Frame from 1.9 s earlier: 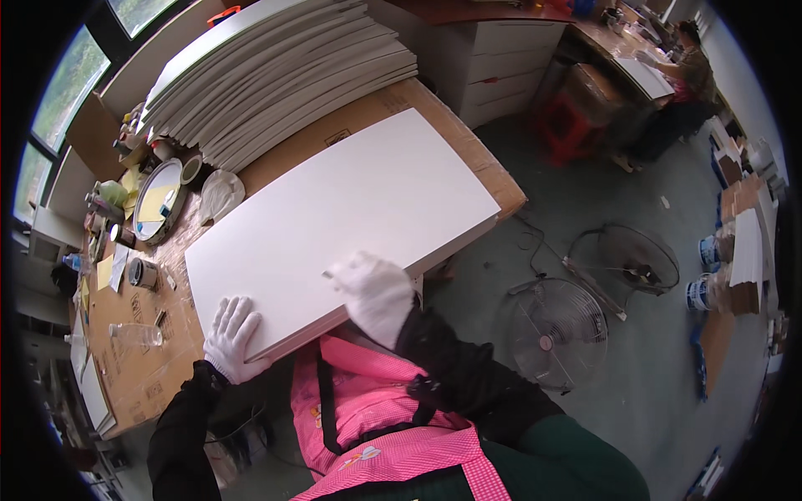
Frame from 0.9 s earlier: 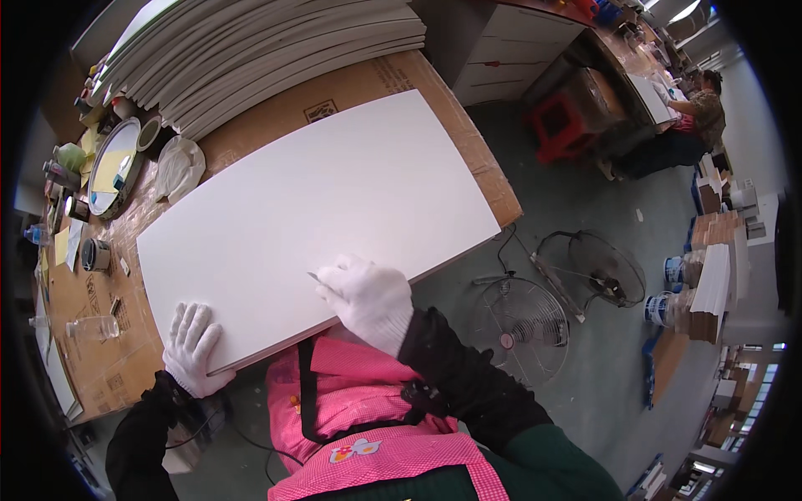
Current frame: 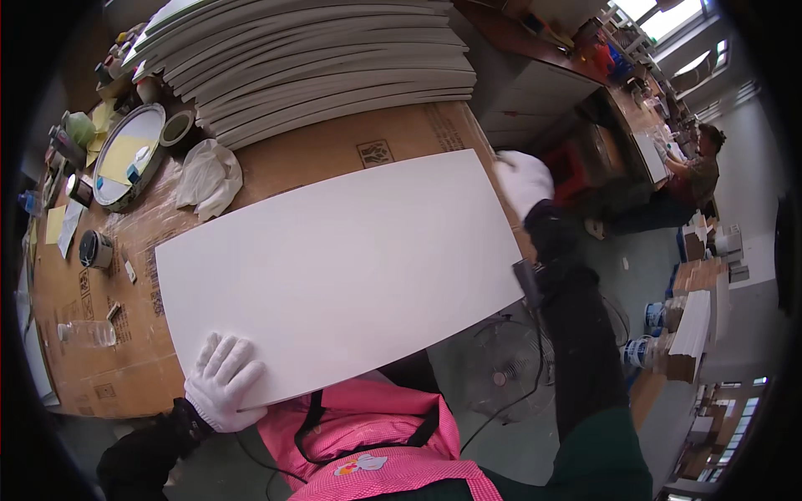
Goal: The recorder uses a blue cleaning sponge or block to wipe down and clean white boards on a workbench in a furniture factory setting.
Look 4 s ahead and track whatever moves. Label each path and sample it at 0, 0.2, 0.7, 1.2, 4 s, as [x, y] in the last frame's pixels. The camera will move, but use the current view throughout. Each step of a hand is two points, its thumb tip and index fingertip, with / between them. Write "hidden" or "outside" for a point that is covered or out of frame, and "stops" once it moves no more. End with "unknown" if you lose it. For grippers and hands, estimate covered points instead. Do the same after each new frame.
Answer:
small metal scraper blade: [500, 159] [340, 206] [361, 170] [419, 154] hidden
left hand: [259, 409]/[256, 367] [258, 410]/[255, 368] [257, 408]/[253, 370] [257, 410]/[253, 371] [228, 365]/[186, 344]
right hand: [472, 168]/[467, 163] [362, 201]/[357, 194] [379, 165]/[374, 155] [425, 154]/[423, 146] [190, 247]/[184, 237]

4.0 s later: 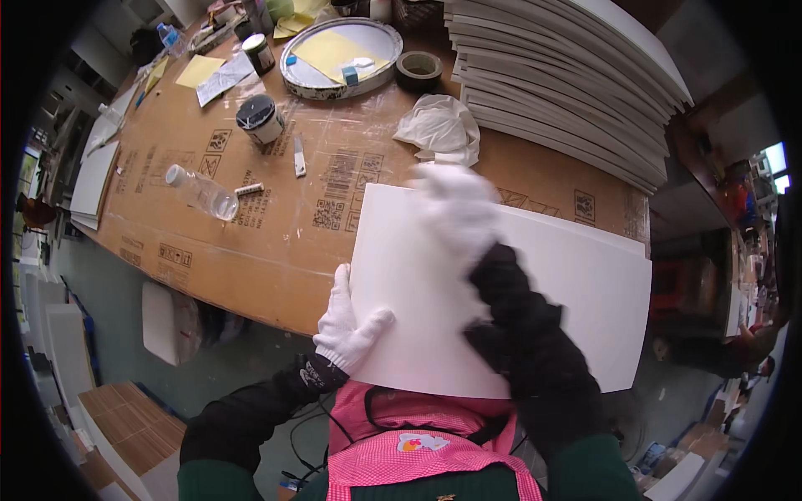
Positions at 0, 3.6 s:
left hand: [388, 314]/[341, 265] [325, 244]/[328, 206]
right hand: [430, 187]/[429, 174] [685, 284]/[681, 281]

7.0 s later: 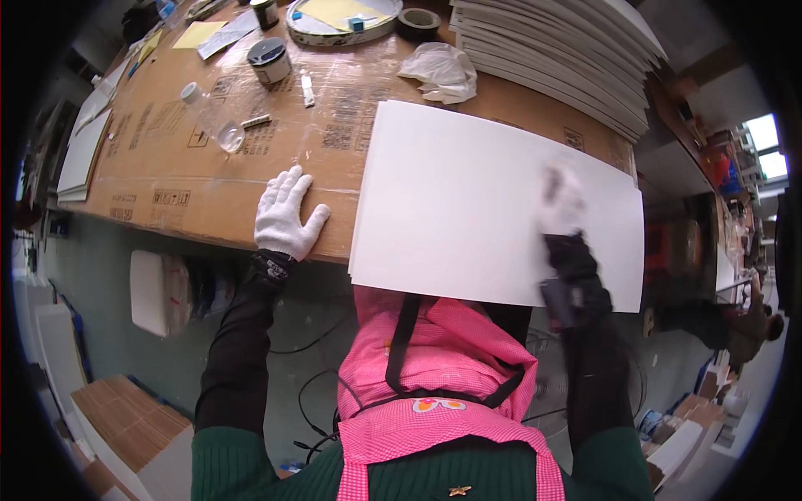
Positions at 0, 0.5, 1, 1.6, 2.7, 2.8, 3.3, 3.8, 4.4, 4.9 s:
white board with groove and drilled holes: [508, 207] [508, 207] [508, 207] [508, 207] [468, 271] [467, 268] [474, 258] [540, 169] [542, 112] [589, 175]
small metal scraper blade: [553, 183] [620, 197] [322, 204] [665, 236] [634, 257] [632, 266] [619, 315] hidden hidden [673, 193]
left hand: [322, 209]/[305, 177] [338, 202]/[324, 168] [312, 215]/[300, 185] [301, 209]/[296, 181] [290, 125]/[279, 135] [278, 123]/[269, 131] [283, 155]/[263, 181] [227, 47]/[243, 76] [275, 50]/[242, 36] unknown
right hand: [551, 171]/[550, 165] [615, 179]/[610, 180] [307, 175]/[303, 194] [670, 223]/[661, 222] [630, 255]/[624, 264] [625, 261]/[622, 267] [622, 314]/[615, 324] [679, 270]/[687, 247] [659, 184]/[650, 184] [693, 187]/[681, 186]

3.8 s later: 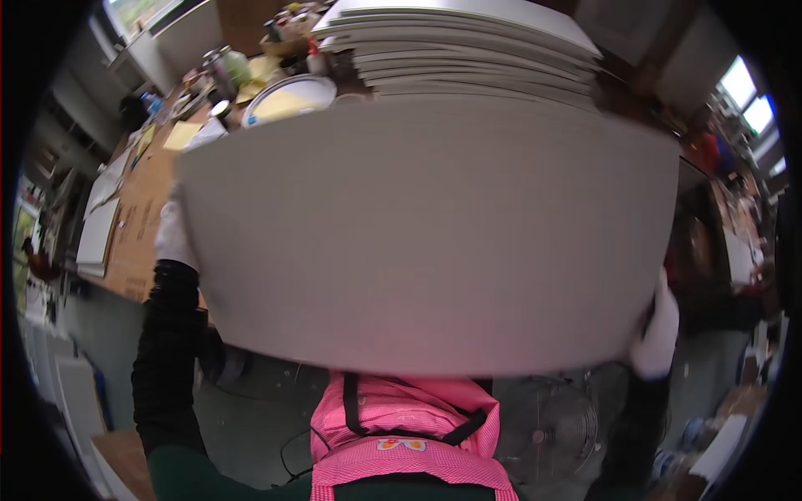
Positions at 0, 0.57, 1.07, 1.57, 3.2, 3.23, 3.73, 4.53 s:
white board with groove and drilled holes: [432, 238] [443, 171] [476, 227] [520, 316] [467, 302] stops
small metal scraper blade: hidden hidden [626, 204] [658, 328] hidden hidden [621, 358] hidden
left hand: [171, 187]/[196, 198] [215, 172]/[190, 162] unknown
right hand: [637, 297]/[644, 266] [620, 196]/[609, 200] [651, 188]/[635, 192] [666, 309]/[669, 309] [562, 373]/[561, 371] [590, 367]/[590, 365] [612, 368]/[613, 363] [574, 366]/[579, 356]

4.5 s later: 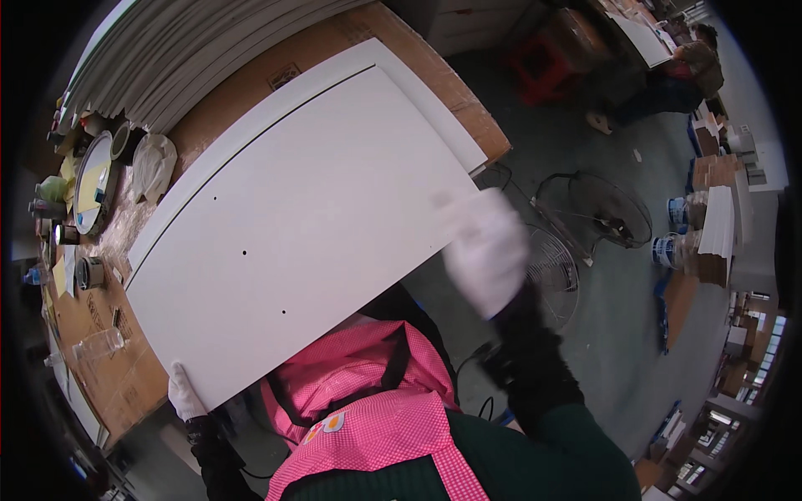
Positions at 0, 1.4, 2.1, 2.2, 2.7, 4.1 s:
white board with groove and drilled holes: [294, 228] [315, 240] [292, 244] [293, 233] [293, 259] [289, 233]
small metal scraper blade: hidden hidden hidden hidden [182, 219] [325, 139]
left hand: [174, 359]/[188, 359] [184, 370]/[197, 367] [203, 361]/[197, 355] [208, 360]/[201, 353] [204, 365]/[193, 356] [179, 380]/[202, 368]
right hand: [458, 230]/[455, 215] [358, 63]/[356, 58] [210, 179]/[208, 175] [160, 235]/[159, 230] [185, 226]/[183, 218] [312, 149]/[306, 129]

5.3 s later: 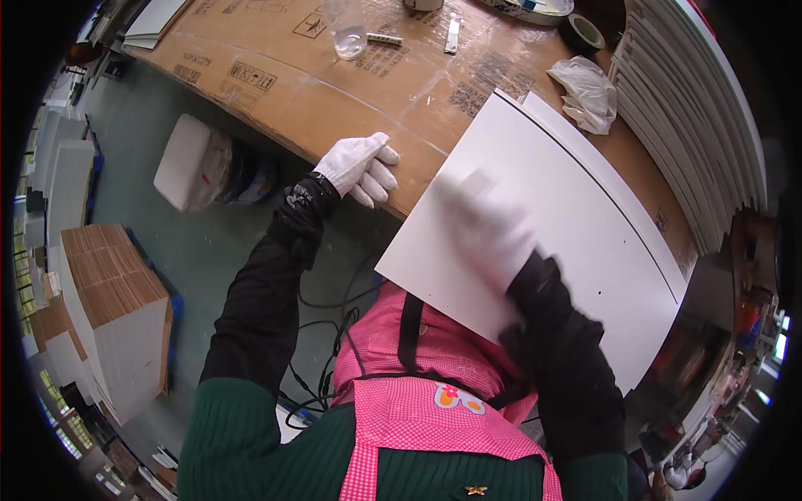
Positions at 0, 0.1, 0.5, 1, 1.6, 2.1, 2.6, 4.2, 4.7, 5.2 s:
small metal scraper blade: [446, 188] [495, 140] [520, 91] [500, 95] [507, 193] [565, 287] [619, 360] [652, 300] [655, 385] [655, 385]
left hand: [382, 130]/[392, 161] [388, 129]/[398, 162] [387, 130]/[394, 164] [386, 129]/[395, 164] [387, 124]/[395, 158] [409, 187]/[397, 141] [441, 258]/[459, 202] unknown
right hand: [470, 190]/[473, 182] [490, 165]/[486, 149] [523, 108]/[520, 94] [501, 111]/[499, 96] [504, 218]/[496, 197] [556, 299]/[562, 289] [616, 374]/[623, 364] [638, 306]/[650, 289] [575, 279]/[596, 266] [618, 386]/[627, 381]

